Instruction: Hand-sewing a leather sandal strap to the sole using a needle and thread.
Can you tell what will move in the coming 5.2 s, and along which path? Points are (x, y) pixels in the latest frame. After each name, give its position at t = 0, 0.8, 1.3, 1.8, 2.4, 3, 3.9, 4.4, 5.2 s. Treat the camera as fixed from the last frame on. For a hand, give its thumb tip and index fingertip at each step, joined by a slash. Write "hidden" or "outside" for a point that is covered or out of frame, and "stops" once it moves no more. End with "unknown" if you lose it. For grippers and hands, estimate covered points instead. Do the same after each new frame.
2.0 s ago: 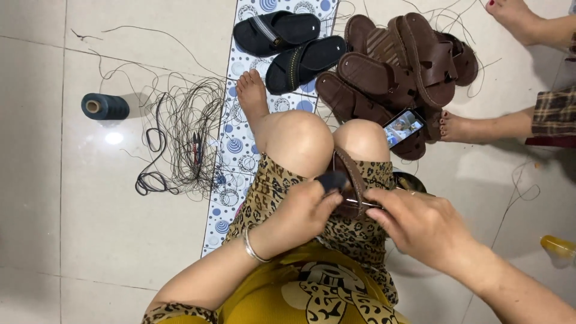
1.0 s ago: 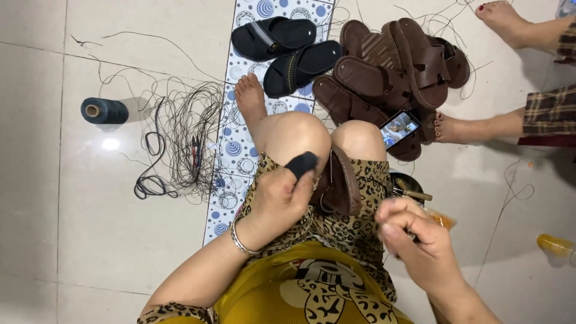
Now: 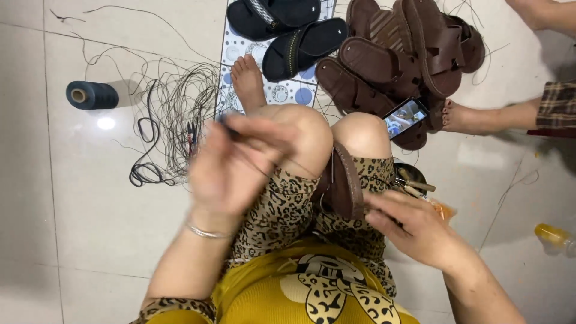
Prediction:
brown leather sandal: (342, 182) (349, 169) (359, 166) (344, 174) (346, 165) (349, 177) (343, 169) (353, 175) (342, 169)
metal sewing awl: hidden hidden hidden hidden (403, 223) (374, 217) (428, 223) hidden hidden
brown sewing thread: (286, 164) (299, 171) (249, 164) hidden hidden hidden hidden hidden hidden
left hand: (211, 122)/(249, 127) (255, 154)/(262, 169) (165, 145)/(183, 158) (325, 210)/(305, 151) (356, 221)/(365, 167) (356, 227)/(351, 195) (341, 203)/(342, 165) (345, 239)/(354, 213) (352, 259)/(347, 233)
right hand: (369, 214)/(363, 194) (386, 148)/(381, 129) (398, 172)/(398, 153) (396, 225)/(383, 200) (403, 231)/(379, 204) (377, 222)/(380, 206) (413, 237)/(409, 196) (365, 234)/(356, 217) (366, 226)/(358, 207)

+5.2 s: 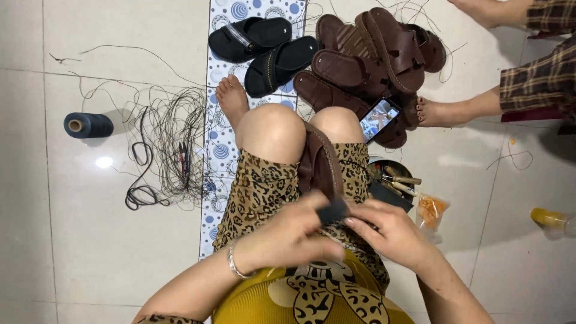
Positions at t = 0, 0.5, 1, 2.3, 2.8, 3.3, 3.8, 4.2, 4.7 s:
metal sewing awl: hidden hidden hidden (354, 190) (349, 191) (420, 202) (385, 225) (392, 206) (378, 227)
brown sewing thread: hidden hidden (266, 178) (259, 173) (338, 196) (382, 198) (328, 201) (328, 198) (354, 211)
left hand: (338, 250)/(332, 227) (320, 191)/(315, 190) (177, 160)/(168, 164) (211, 140)/(209, 153) (337, 230)/(345, 222) (327, 189)/(330, 154) (293, 172)/(298, 157) (288, 211)/(301, 185) (329, 200)/(321, 198)
right hand: (354, 221)/(344, 204) (376, 187)/(370, 209) (384, 210)/(366, 186) (364, 197)/(368, 190) (368, 199)/(365, 186) (423, 219)/(412, 184) (370, 230)/(359, 229) (364, 193)/(363, 190) (357, 226)/(346, 217)

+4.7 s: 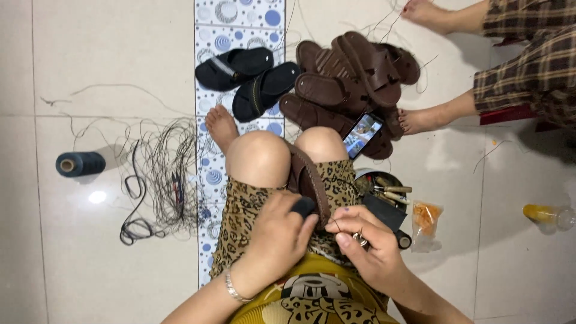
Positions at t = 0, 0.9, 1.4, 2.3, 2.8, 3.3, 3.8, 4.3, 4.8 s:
metal sewing awl: (360, 238) (389, 192) hidden hidden (367, 208) (333, 207) (336, 209) (377, 230) (475, 152)
brown sewing thread: (337, 225) (305, 219) (278, 204) (306, 214) (310, 213) (316, 211) (323, 209) (340, 218) (306, 217)
left hand: (312, 217)/(304, 216) (284, 234)/(285, 230) (195, 167)/(220, 171) (116, 180)/(130, 191) (327, 226)/(315, 184) (324, 221)/(310, 193) (318, 219)/(311, 221) (305, 204)/(310, 192) (282, 228)/(276, 237)
right hand: (340, 239)/(329, 231) (383, 182)/(383, 184) (335, 233)/(327, 212) (374, 215)/(357, 182) (375, 226)/(344, 203) (338, 210)/(335, 198) (376, 225)/(345, 199) (357, 238)/(372, 246) (445, 147)/(453, 146)

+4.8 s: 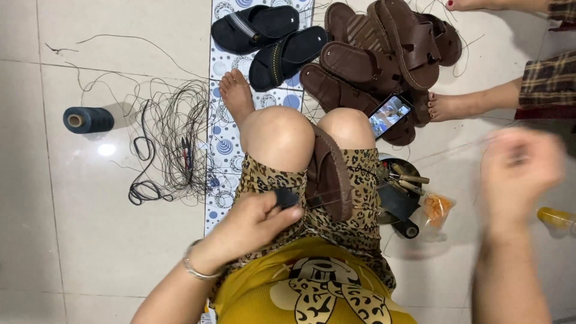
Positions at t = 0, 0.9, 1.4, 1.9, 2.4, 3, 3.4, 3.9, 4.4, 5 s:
metal sewing awl: (517, 157) hidden hidden hidden (341, 205) (336, 209) (362, 212) (394, 215) (381, 235) (498, 158)
brown sewing thread: (322, 204) (339, 202) (315, 200) (308, 196) (301, 193) (333, 212) (346, 211) (362, 209) (352, 228) (317, 216)
left hand: (298, 215)/(290, 223) (304, 184)/(300, 168) (171, 159)/(158, 161) (351, 224)/(340, 169) (182, 143)/(197, 131) (323, 223)/(303, 213) (327, 248)/(334, 237) (321, 201)/(326, 177) (314, 199)/(317, 179) (287, 224)/(286, 226)
right hand: (483, 147)/(493, 147) (385, 191)/(378, 212) (376, 218)/(355, 198) (403, 222)/(366, 193) (352, 212)/(351, 201) (346, 216)/(356, 208) (356, 217)/(356, 208) (412, 233)/(388, 194) (361, 236)/(363, 245) (478, 147)/(482, 146)

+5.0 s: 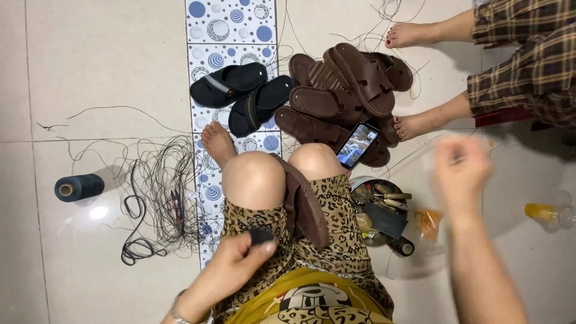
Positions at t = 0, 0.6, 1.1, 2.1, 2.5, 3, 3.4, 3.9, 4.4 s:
brown leather sandal: (305, 202) (299, 204) (301, 188) (301, 188) (306, 189) (301, 179) (302, 191) stops
metal sewing awl: (457, 157) (355, 240) (369, 223) (394, 192) (364, 230) (327, 229) (325, 229) (326, 229) (386, 235)
brown sewing thread: (301, 238) (316, 235) (313, 231) (307, 226) (315, 232) (316, 234) (317, 236) (317, 235) (342, 231)
left hand: (273, 249)/(274, 251) (125, 191)/(141, 195) (294, 229)/(292, 209) (189, 216)/(172, 212) (324, 251)/(317, 188) (329, 246)/(321, 191) (313, 269)/(311, 260) (300, 264)/(300, 259) (309, 225)/(306, 197)
right hand: (437, 150)/(440, 149) (330, 243)/(323, 250) (328, 230)/(320, 238) (388, 197)/(397, 161) (357, 242)/(337, 226) (350, 236)/(339, 220) (341, 237)/(336, 223) (338, 232)/(335, 219) (394, 246)/(378, 219)

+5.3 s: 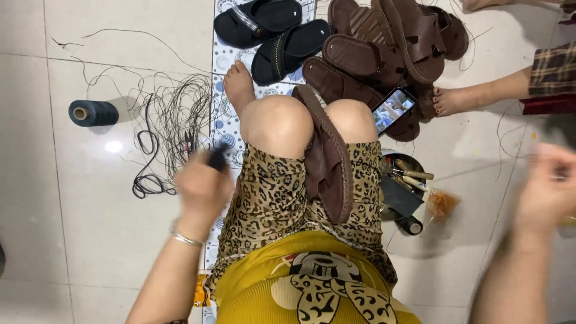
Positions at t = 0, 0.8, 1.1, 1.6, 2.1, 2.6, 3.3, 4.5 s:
metal sewing awl: (562, 171) hidden hidden hidden (387, 207) (347, 203) (421, 221) (394, 226)
brown sewing thread: (320, 197) (354, 192) (341, 195) (322, 199) (326, 201) (331, 204) (374, 208) (324, 206)
left hand: (233, 157)/(230, 160) (327, 195)/(308, 208) (337, 210)/(339, 199) (217, 151)/(202, 149) (346, 214)/(338, 165) (329, 208)/(322, 195) (324, 190)/(329, 173) (305, 189)/(308, 178)
right hand: (536, 158)/(538, 154) (379, 186)/(376, 213) (372, 210)/(364, 229) (376, 216)/(357, 194) (397, 222)/(363, 192) (355, 210)/(357, 190) (424, 234)/(411, 199) (371, 219)/(369, 230)

